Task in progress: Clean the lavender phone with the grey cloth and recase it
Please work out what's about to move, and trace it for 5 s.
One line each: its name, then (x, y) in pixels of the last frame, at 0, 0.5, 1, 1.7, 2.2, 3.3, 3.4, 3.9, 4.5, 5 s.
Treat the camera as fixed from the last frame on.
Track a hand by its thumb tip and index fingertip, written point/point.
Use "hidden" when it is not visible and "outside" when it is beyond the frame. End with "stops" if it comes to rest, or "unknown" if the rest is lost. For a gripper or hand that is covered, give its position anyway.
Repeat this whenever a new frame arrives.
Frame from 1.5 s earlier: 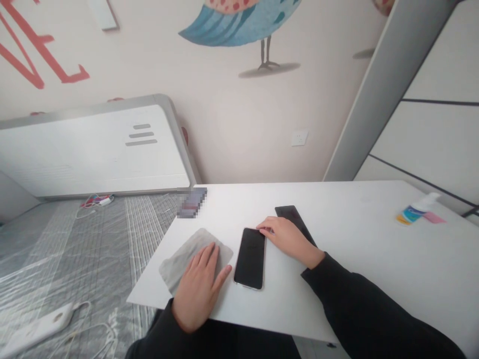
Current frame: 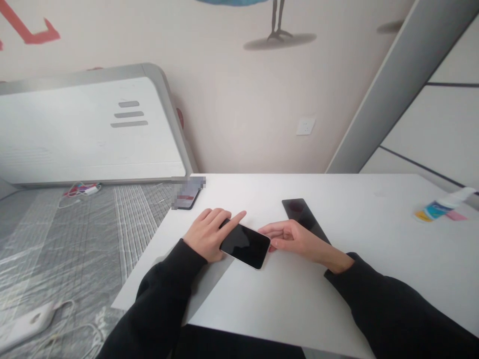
lavender phone: (245, 244) (248, 245) (244, 230) (244, 228) (243, 233) (235, 231) (229, 224) (199, 206) (206, 208) (212, 211)
clear phone case: (245, 245) (249, 247) (246, 232) (247, 230) (248, 235) (253, 237) (250, 232) (259, 205) (268, 198) (262, 198)
black tablet: (305, 222) (305, 222) (305, 222) (305, 222) (305, 222) (305, 222) (305, 222) (305, 222) (316, 220) (315, 219)
left hand: (226, 237)/(244, 213) (227, 240)/(244, 212) (222, 232)/(236, 202) (221, 232)/(234, 201) (232, 239)/(241, 208) (239, 247)/(243, 219) (233, 236)/(238, 213) (200, 207)/(214, 195) (208, 209)/(221, 199) (213, 208)/(227, 201)
right hand: (266, 247)/(251, 237) (269, 244)/(252, 237) (255, 251)/(244, 231) (254, 251)/(244, 232) (258, 256)/(246, 234) (261, 258)/(245, 237) (260, 256)/(244, 234) (274, 212)/(268, 208) (281, 214)/(274, 201) (298, 207)/(293, 198)

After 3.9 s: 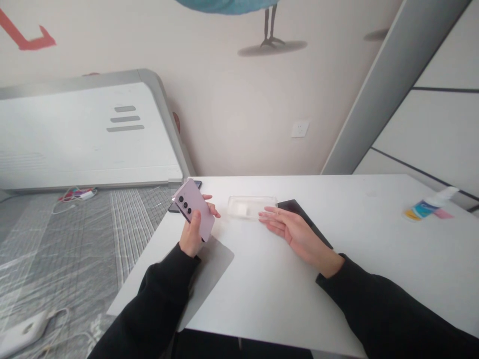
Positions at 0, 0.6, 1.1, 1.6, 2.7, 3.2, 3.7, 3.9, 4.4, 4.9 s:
lavender phone: (195, 209) (202, 212) (208, 214) (215, 223) (236, 214) (241, 228) (250, 232) (247, 230) (255, 238) (249, 236)
grey cloth: (210, 269) (210, 269) (210, 269) (210, 269) (249, 241) (257, 213) (254, 212) (255, 218) (256, 214) (252, 218)
clear phone case: (251, 208) (260, 201) (236, 197) stops
black tablet: (304, 223) (309, 221) (309, 220) (319, 219) stops
left hand: (195, 211)/(209, 198) (204, 212)/(217, 202) (209, 211)/(223, 204) (225, 240)/(232, 218) (226, 197)/(255, 208) (237, 203)/(254, 192) (246, 210)/(256, 196) (240, 207)/(255, 197) (248, 212)/(263, 200) (251, 211)/(266, 200)
right hand: (269, 214)/(264, 210) (276, 215)/(269, 203) (293, 208)/(288, 200) (248, 241)/(241, 235) (243, 228)/(236, 228) (251, 229)/(234, 195) (244, 216)/(240, 189) (245, 225)/(240, 192) (247, 212)/(257, 183) (244, 223)/(240, 190)

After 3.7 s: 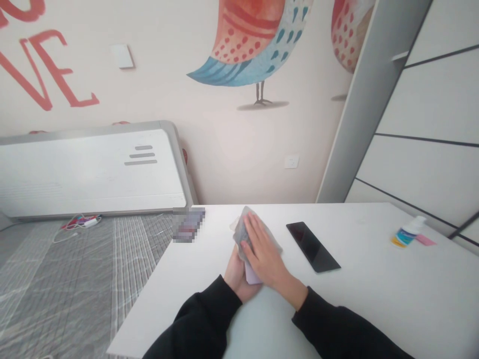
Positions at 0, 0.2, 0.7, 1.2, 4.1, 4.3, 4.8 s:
lavender phone: (251, 259) (249, 258) (256, 265) (251, 263) hidden (255, 258) (264, 247)
grey cloth: (254, 239) (255, 245) (256, 241) (253, 245) (245, 249) (249, 245) (270, 236)
left hand: (247, 237)/(256, 224) (242, 235)/(255, 225) (250, 240)/(263, 228) (252, 239)/(265, 228) unknown
right hand: (245, 244)/(242, 218) (247, 252)/(242, 221) (249, 240)/(256, 213) (246, 250)/(242, 219) (240, 257)/(244, 225) (251, 243)/(259, 218) (265, 225)/(260, 230)

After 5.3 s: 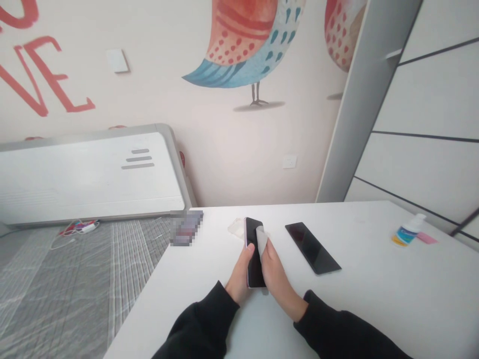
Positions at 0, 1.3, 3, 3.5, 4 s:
lavender phone: (254, 253) hidden (248, 248) (246, 253) (247, 266)
grey cloth: (262, 242) (230, 275) (237, 268) (241, 263) (249, 256)
right hand: (258, 240)/(253, 231) (223, 298)/(209, 264) (226, 286)/(222, 244) (230, 274)/(228, 238) (233, 264)/(236, 225)

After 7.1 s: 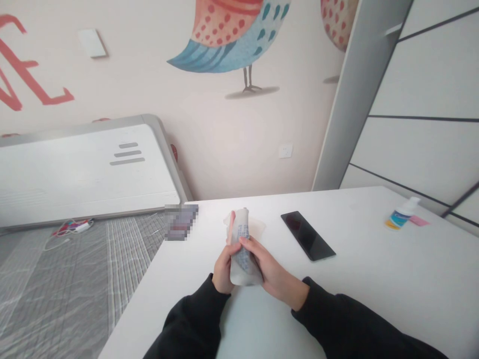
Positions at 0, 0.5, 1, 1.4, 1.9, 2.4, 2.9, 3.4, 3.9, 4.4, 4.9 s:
lavender phone: (243, 249) (254, 237) (246, 259) (245, 255) (239, 254) (249, 258) (258, 262) (248, 254) (245, 256) (229, 228) (233, 235)
grey cloth: (243, 251) (258, 244) (251, 244) (253, 250) (252, 255) (253, 247) (256, 239) (254, 242) (252, 252) stops
left hand: (242, 243)/(245, 228) (245, 243)/(235, 214) (244, 215)/(256, 208) (243, 215)/(254, 209) (236, 211)/(245, 204) (244, 216)/(256, 212) (248, 221)/(258, 216) (238, 215)/(251, 214) (234, 214)/(248, 212) (206, 213)/(216, 201) (212, 220)/(227, 208)
right hand: (240, 237)/(233, 235) (250, 238)/(248, 233) (235, 243)/(231, 243) (239, 241)/(236, 233) (236, 248)/(233, 240) (241, 240)/(240, 234) (249, 225)/(241, 234) (243, 234)/(241, 229) (239, 237)/(235, 238) (246, 231)/(240, 229) (255, 223)/(237, 223)

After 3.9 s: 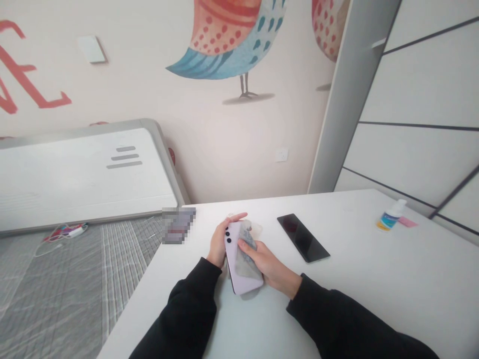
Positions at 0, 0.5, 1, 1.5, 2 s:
lavender phone: (242, 258) (226, 230) (231, 238) (235, 236) (236, 237)
left hand: (231, 217)/(245, 214) (203, 216)/(214, 204) (210, 222)/(224, 211) (212, 219)/(224, 208) (217, 220)/(227, 209)
right hand: (236, 240)/(232, 240) (243, 234)/(238, 231) (252, 226)/(235, 226) (254, 224)/(236, 225) (256, 222)/(236, 223)

